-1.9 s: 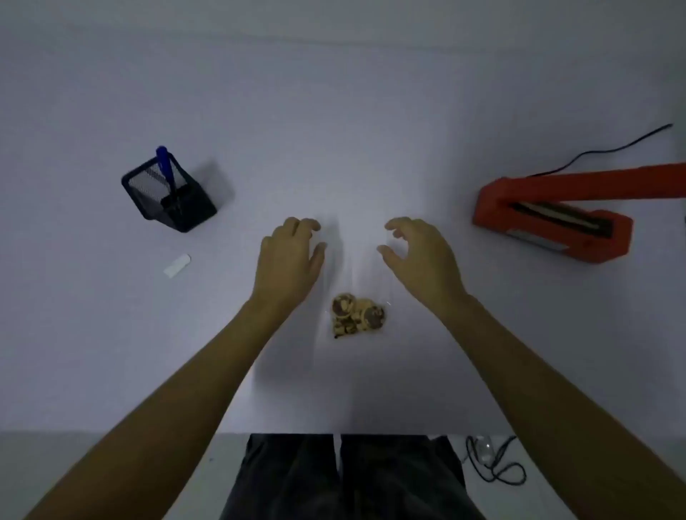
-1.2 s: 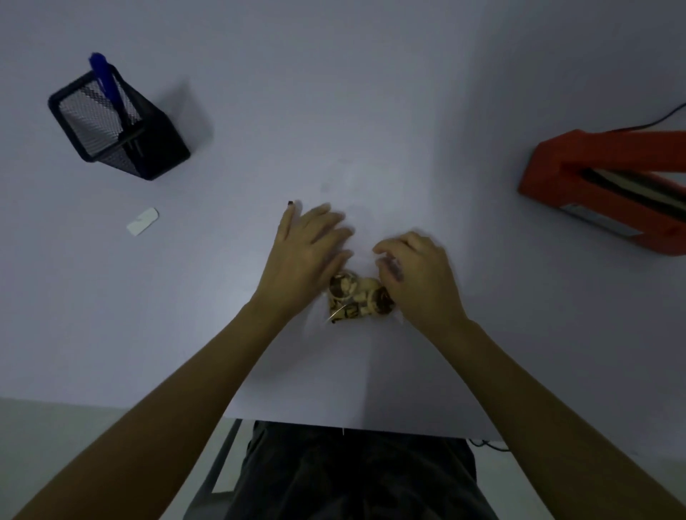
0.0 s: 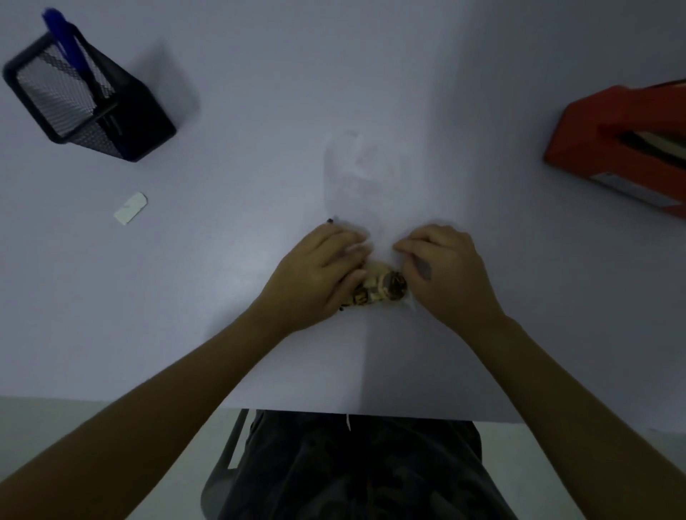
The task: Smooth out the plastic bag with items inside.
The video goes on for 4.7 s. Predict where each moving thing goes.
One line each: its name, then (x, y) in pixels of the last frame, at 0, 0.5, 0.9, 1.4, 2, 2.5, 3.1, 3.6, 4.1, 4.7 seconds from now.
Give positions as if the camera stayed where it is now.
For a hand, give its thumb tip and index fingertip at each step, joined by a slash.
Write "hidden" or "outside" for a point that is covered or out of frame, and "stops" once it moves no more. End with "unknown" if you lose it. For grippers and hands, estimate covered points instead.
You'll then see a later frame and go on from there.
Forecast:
left hand: (361, 262)/(364, 240) (342, 271)/(346, 242) (342, 270)/(346, 241) (351, 283)/(348, 241) (354, 285)/(348, 238) (351, 284)/(348, 241) (352, 283)/(350, 242) (344, 279)/(349, 241) (343, 275)/(348, 241) (338, 243)/(338, 141)
right hand: (411, 254)/(402, 248) (394, 250)/(390, 223) (408, 236)/(408, 187) (361, 207)/(331, 176) (359, 145)/(338, 101) (382, 232)/(406, 157) (410, 232)/(427, 171) (416, 221)/(422, 177) (373, 232)/(396, 170) (371, 235)/(394, 168)

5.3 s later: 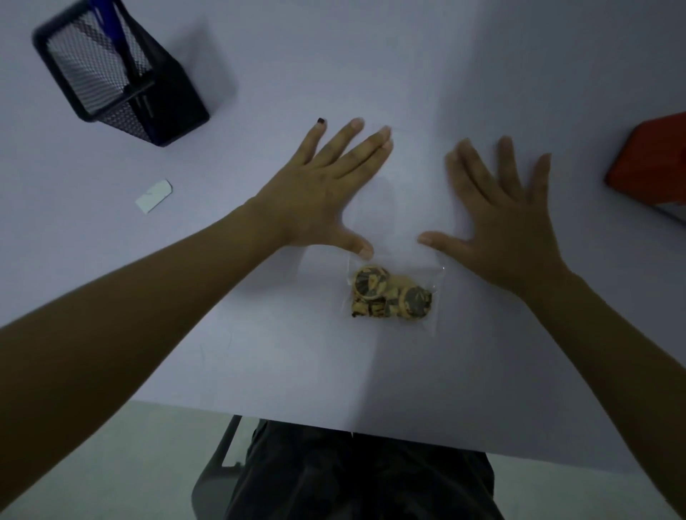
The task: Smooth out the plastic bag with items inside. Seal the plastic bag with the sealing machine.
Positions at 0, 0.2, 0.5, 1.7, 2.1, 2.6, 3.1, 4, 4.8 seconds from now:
clear plastic bag with dried slices: (397, 233) (393, 232) (399, 234) (402, 236) (401, 237) (404, 237) (407, 241) (562, 286) outside
left hand: (373, 252)/(382, 139) (371, 252)/(379, 140) (376, 251)/(384, 139) (378, 256)/(401, 159) (382, 258)/(390, 144) (390, 196)/(349, 162) (413, 202)/(380, 178) (572, 242)/(571, 251) outside
right hand: (423, 234)/(455, 158) (412, 214)/(423, 166) (447, 219)/(448, 177) (412, 263)/(461, 137) (415, 266)/(450, 147) (413, 268)/(452, 147) (412, 267)/(454, 147) (602, 292)/(584, 292) outside

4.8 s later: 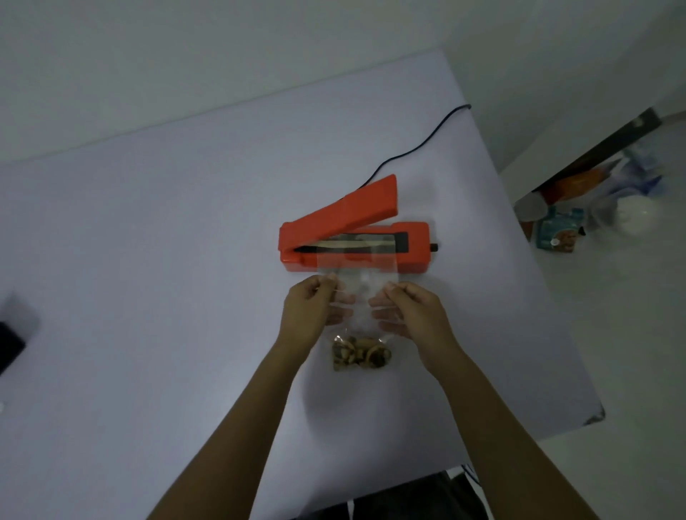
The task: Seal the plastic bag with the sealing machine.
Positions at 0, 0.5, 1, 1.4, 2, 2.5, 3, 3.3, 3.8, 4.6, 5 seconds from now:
orange heat sealer with hinged arm: (354, 227) (354, 227) (354, 227) (354, 227) (353, 227) (356, 232) (356, 242) stops
left hand: (330, 277)/(344, 289) (329, 274)/(337, 291) (334, 273)/(335, 294) (334, 271)/(334, 294) (335, 271)/(336, 293) (335, 271)/(337, 293) (334, 271)/(340, 287) (340, 275)/(342, 291) (330, 321)/(333, 314) stops
right hand: (388, 286)/(378, 298) (383, 288)/(374, 303) (379, 286)/(370, 302) (449, 207)/(447, 226) (397, 188)/(405, 179) (428, 208)/(432, 203) (431, 231)/(432, 235) (429, 233)/(430, 237) stops

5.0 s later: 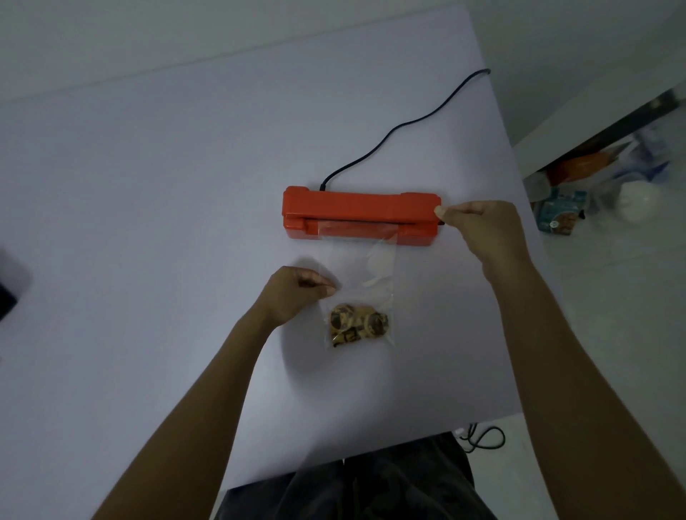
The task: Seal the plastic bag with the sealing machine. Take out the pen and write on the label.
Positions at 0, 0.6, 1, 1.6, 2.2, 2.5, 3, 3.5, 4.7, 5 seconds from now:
clear plastic bag with dried slices: (358, 283) (357, 286) (357, 282) (355, 281) (351, 274) (343, 264) (331, 273) (190, 335) (168, 341) (168, 341)
orange heat sealer with hinged arm: (361, 212) (361, 214) (362, 202) (336, 192) (324, 194) (324, 197) (347, 194) stops
left hand: (332, 291)/(335, 287) (332, 291)/(333, 288) (301, 232)/(250, 187) (296, 211)/(298, 176) (296, 226)/(298, 190) (295, 221)/(298, 187) (288, 304)/(305, 261) (174, 360)/(180, 362) (119, 347)/(119, 353) outside
right hand: (435, 205)/(439, 209) (434, 207)/(439, 210) (461, 196)/(450, 204) (383, 252)/(384, 247) (378, 247)/(370, 249) (379, 255)/(371, 256) (368, 271)/(361, 271) (215, 301)/(212, 303) (208, 316)/(215, 307) (92, 306)/(106, 306)

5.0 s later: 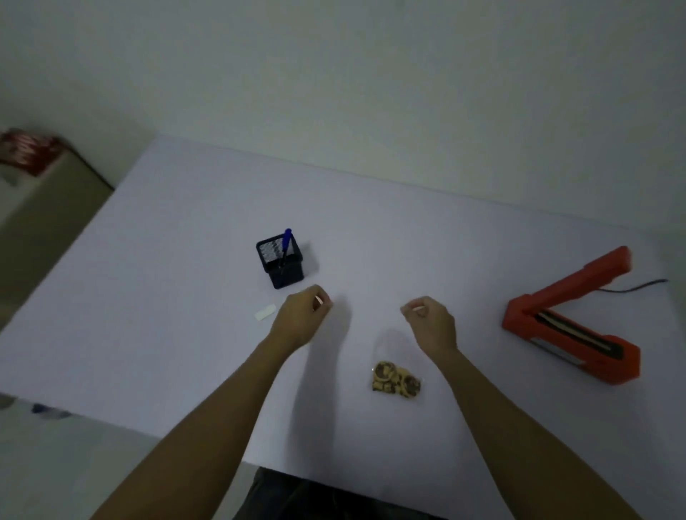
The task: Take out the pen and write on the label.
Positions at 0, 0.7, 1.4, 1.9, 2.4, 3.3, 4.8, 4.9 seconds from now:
blue and black marker pen: (285, 248) (283, 255) (300, 201) (295, 203) (333, 190) (273, 339) (262, 322) (263, 321)
small blue pen cap: hidden hidden (262, 217) (255, 222) (167, 228) (232, 272) stops
left hand: (329, 302)/(326, 309) (255, 250)/(252, 250) (263, 220)/(262, 217) (251, 217)/(257, 226) (170, 231)/(167, 235) (236, 273)/(233, 266) (258, 304)/(261, 306) (259, 306)/(260, 302)
right hand: (404, 307)/(407, 311) (282, 229)/(289, 231) (333, 168)/(333, 181) (279, 189)/(275, 207) (323, 175)/(319, 185) (269, 337)/(266, 316) (263, 321)/(261, 312) (264, 323)/(262, 312)

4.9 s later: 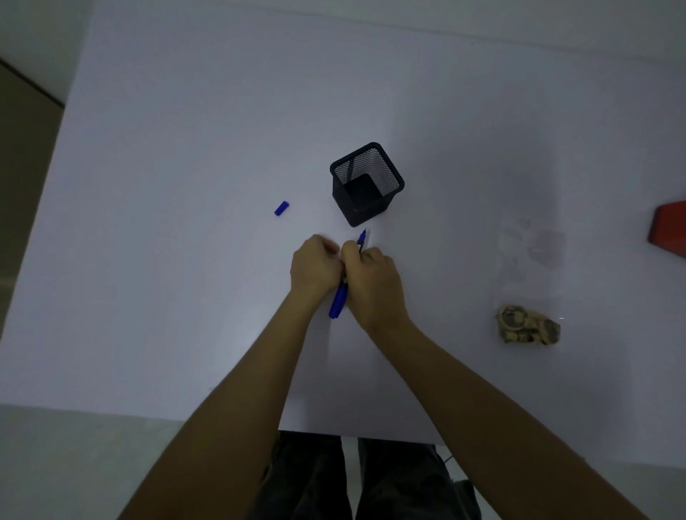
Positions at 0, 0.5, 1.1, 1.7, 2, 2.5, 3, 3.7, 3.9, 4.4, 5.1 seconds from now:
blue and black marker pen: (347, 274) (355, 275) (389, 273) (371, 272) (392, 271) (411, 245) (399, 237) stops
left hand: (337, 255)/(335, 248) (344, 258)/(352, 260) (358, 261)/(365, 264) (353, 271)/(351, 263) (348, 277)/(353, 263) (346, 274)/(353, 262) (347, 274)/(354, 265) stops
right hand: (350, 277)/(348, 265) (350, 271)/(351, 262) (385, 269)/(388, 266) (373, 263)/(367, 270) (373, 247)/(373, 243) (365, 217)/(374, 232) (361, 235)/(369, 248) stops

